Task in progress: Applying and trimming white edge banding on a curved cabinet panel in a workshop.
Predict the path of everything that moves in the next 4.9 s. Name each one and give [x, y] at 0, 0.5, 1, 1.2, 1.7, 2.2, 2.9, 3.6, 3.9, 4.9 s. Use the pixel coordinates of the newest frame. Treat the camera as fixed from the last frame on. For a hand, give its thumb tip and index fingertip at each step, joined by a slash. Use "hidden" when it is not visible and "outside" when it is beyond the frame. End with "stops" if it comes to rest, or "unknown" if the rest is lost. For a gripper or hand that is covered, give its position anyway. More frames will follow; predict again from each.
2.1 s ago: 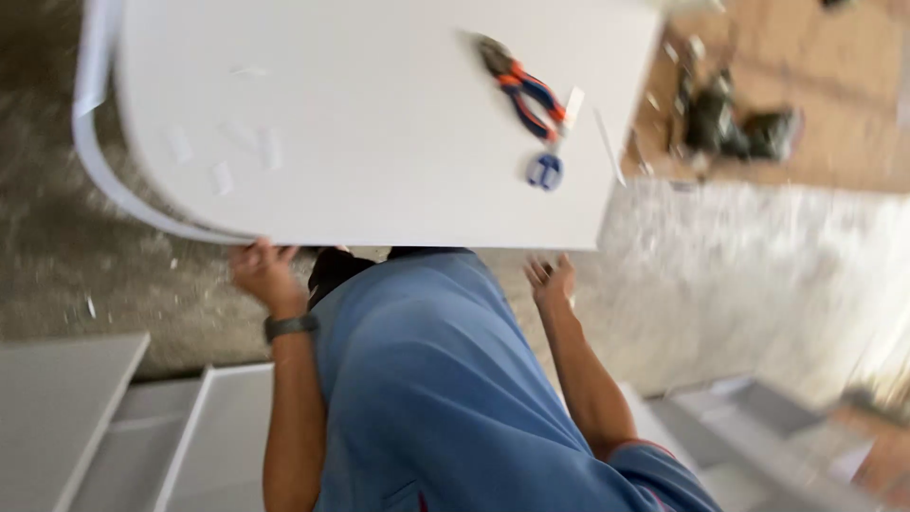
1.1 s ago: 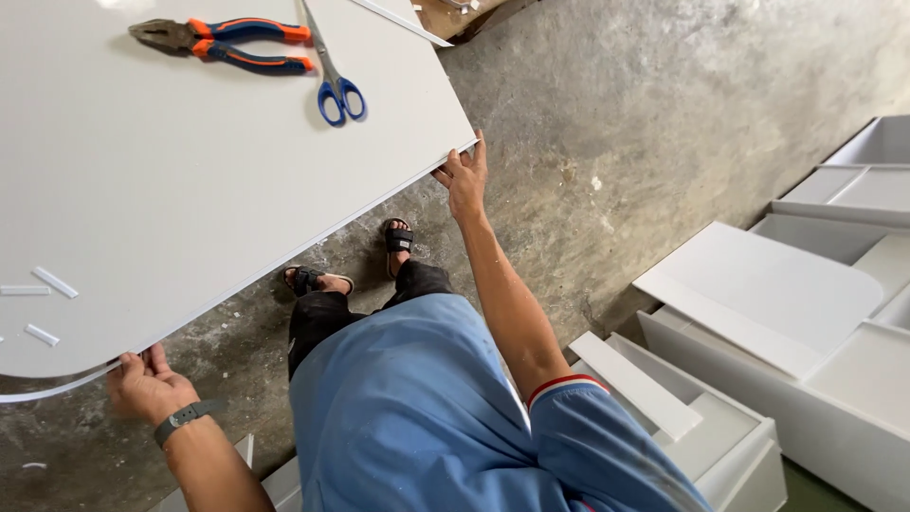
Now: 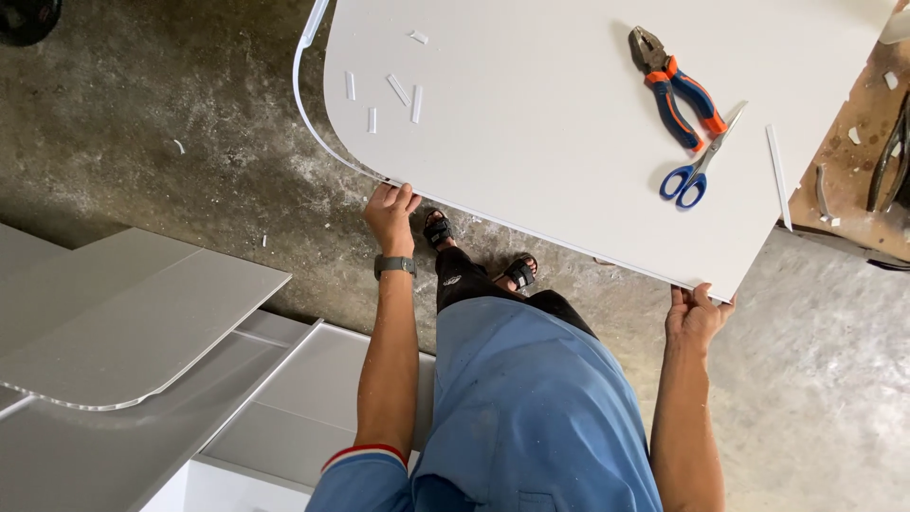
long white edge banding strip: [316, 135] [316, 129] [312, 125] [311, 120] [319, 115] [381, 165] [322, 110] [307, 95] [301, 76] [342, 47]
left hand: [407, 183]/[402, 175] [431, 164]/[393, 172] [413, 163]/[383, 174] [412, 163]/[375, 174] [468, 175]/[408, 185] [479, 186]/[442, 191] [450, 188]/[445, 186] [446, 205]/[498, 157] [453, 191]/[508, 162] [504, 213]/[566, 186]
right hand: [705, 280]/[735, 283] [560, 217]/[579, 173] [502, 154]/[493, 110] [502, 154]/[492, 110] [527, 206]/[524, 163] [709, 296]/[715, 281] [686, 269]/[659, 253] [568, 249]/[548, 227] [504, 208]/[505, 187] [576, 242]/[575, 218]

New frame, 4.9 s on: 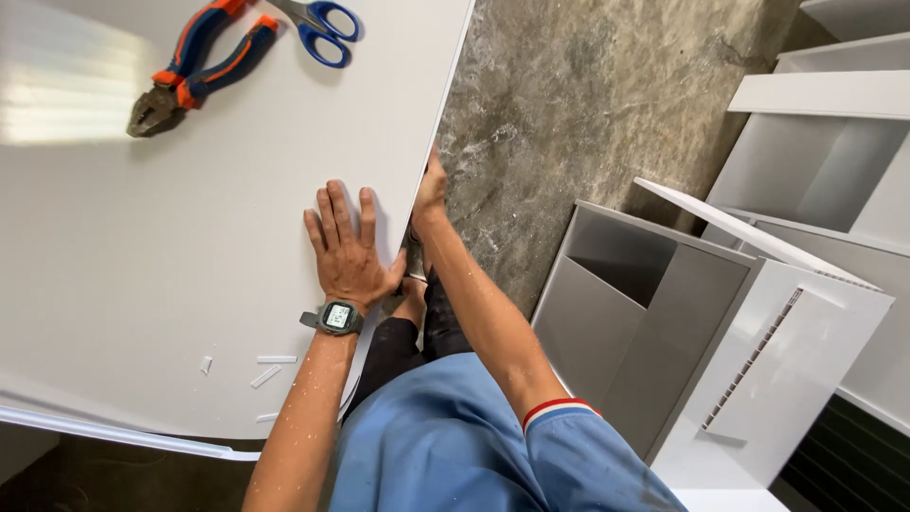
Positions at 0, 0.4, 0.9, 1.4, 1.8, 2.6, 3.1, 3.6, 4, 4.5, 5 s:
long white edge banding strip: [242, 455] [244, 437] [253, 386] [262, 379] [253, 392] [303, 447] [291, 427] [298, 393] [292, 395] [294, 418] [263, 445]
left hand: [403, 255]/[363, 192] [402, 247]/[367, 190] [396, 252]/[372, 198] [401, 254]/[374, 201] [399, 250]/[376, 194] [352, 233]/[330, 183] [321, 171]/[270, 125] [324, 181]/[277, 137] [325, 174]/[280, 130] [323, 172]/[278, 132] [360, 284]/[322, 246]
right hand: [436, 146]/[407, 143] [452, 100]/[418, 111] outside/[453, 16] outside/[469, 8] [484, 76]/[438, 86] [395, 260]/[373, 253] [466, 72]/[426, 86] outside [516, 17]/[474, 42] [458, 175]/[432, 166] [404, 254]/[372, 246]

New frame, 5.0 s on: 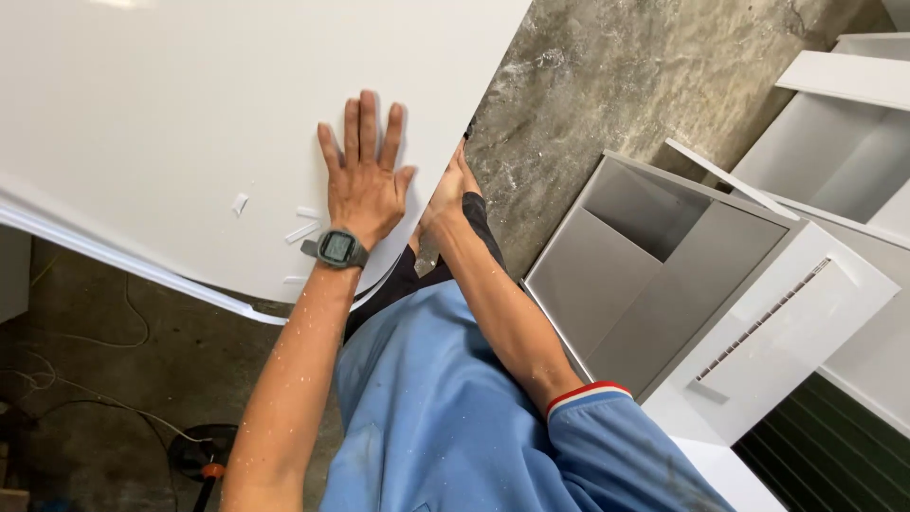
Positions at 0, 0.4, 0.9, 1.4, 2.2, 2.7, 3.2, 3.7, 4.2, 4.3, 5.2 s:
long white edge banding strip: [277, 320] [287, 320] [305, 324] [312, 322] [322, 315] [333, 282] [370, 268] [370, 268] [346, 288] [348, 281] [353, 301]
left hand: [414, 159]/[390, 96] [419, 173]/[398, 117] [400, 307]/[408, 300] [375, 284]/[373, 267] [392, 273]/[378, 262] [419, 287]/[405, 260] [420, 277]/[415, 265] [430, 302]/[436, 292] [389, 307]/[384, 308] [386, 295]/[379, 287] [379, 272]/[379, 265]
right hand: [455, 145]/[419, 131] [430, 181]/[413, 166] [428, 246]/[399, 208] [416, 255]/[359, 217] [419, 222]/[363, 208] [372, 177]/[319, 167] [239, 115]/[184, 95] [249, 128]/[195, 100] [248, 131]/[193, 104] [247, 131]/[191, 106] [243, 142]/[190, 116]

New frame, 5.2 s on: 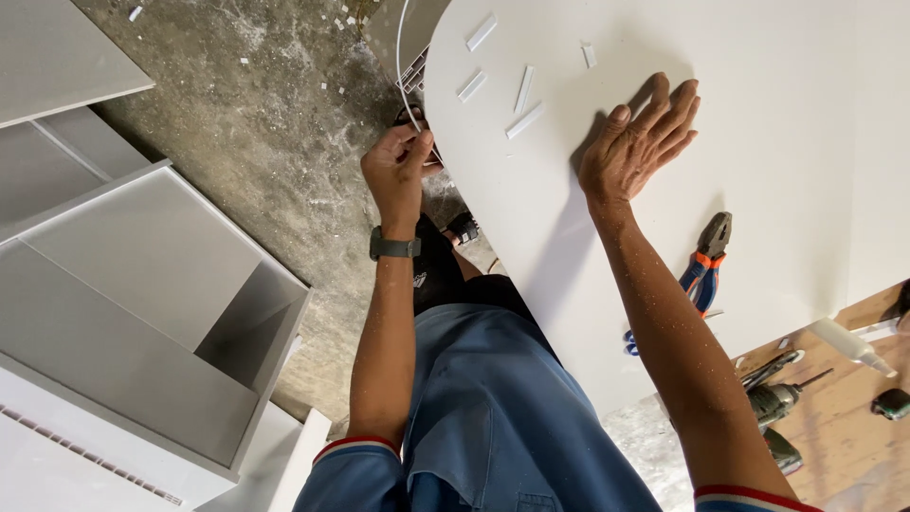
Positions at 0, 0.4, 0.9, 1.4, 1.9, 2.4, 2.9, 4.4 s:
long white edge banding strip: [398, 64] [385, 52] [393, 52] [398, 43] [413, 39] [415, 48] [413, 59] [421, 32]
left hand: [427, 132]/[426, 128] [423, 134]/[424, 127] [438, 164]/[438, 154] [437, 157]/[448, 143] [441, 155]/[440, 123] [436, 155]/[442, 133] [434, 155]/[440, 139] [438, 132]/[440, 116]
right hand: [623, 109]/[659, 74] [624, 105]/[662, 72] [621, 106]/[660, 73] [616, 110]/[659, 76] [610, 112]/[655, 79] [609, 112]/[654, 80] [607, 114]/[652, 81] [444, 190]/[513, 147]

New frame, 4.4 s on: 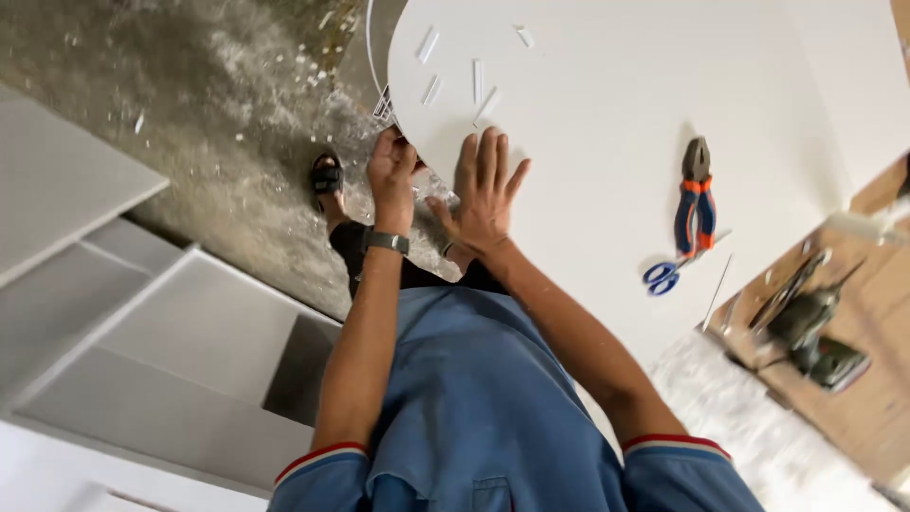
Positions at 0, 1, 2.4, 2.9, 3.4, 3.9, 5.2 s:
long white edge banding strip: [371, 60] [411, 26] [396, 66] [389, 49] [357, 48] [362, 31] [400, 43]
left hand: [411, 141]/[410, 127] [443, 182]/[499, 159] [454, 156]/[435, 175] [451, 154]/[436, 169] [449, 165]/[437, 174] [452, 163]/[440, 176] [452, 159]/[446, 177]
right hand: [433, 191]/[481, 134] [485, 230]/[528, 185] [411, 139]/[431, 175] [417, 124]/[424, 144] [410, 144]/[424, 159] [416, 156]/[420, 156] [424, 160]/[417, 162]

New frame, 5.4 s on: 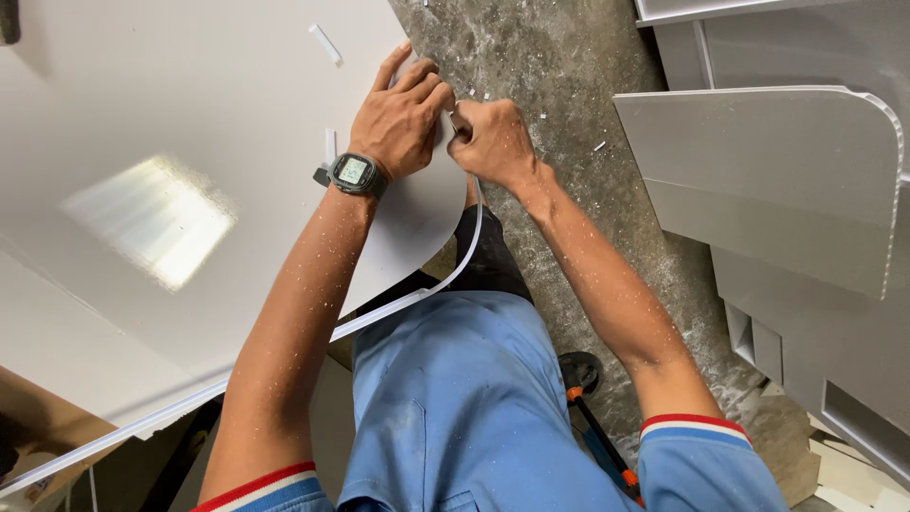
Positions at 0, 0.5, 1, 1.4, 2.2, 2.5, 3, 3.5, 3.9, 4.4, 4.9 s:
long white edge banding strip: [471, 250] [469, 253] [471, 253] [466, 260] [437, 283] [447, 277] [445, 272] [442, 273] [449, 259] [453, 253] [461, 248]
left hand: [427, 117]/[442, 99] [426, 127]/[448, 117] [426, 120]/[447, 119] [426, 122]/[449, 121] [450, 123]/[393, 85] [450, 110]/[395, 96] [442, 118]/[393, 138] [443, 128]/[400, 162] [459, 143]/[458, 145] [447, 143]/[445, 131] [447, 146]/[447, 147]
right hand: [462, 131]/[468, 132] [444, 157]/[452, 124] [449, 158]/[455, 122] [449, 157]/[454, 133] [492, 138]/[468, 108] [445, 73]/[373, 74] [452, 115]/[374, 93] [444, 99]/[361, 79] [440, 114]/[328, 92] [436, 139]/[341, 112] [442, 95]/[349, 115]

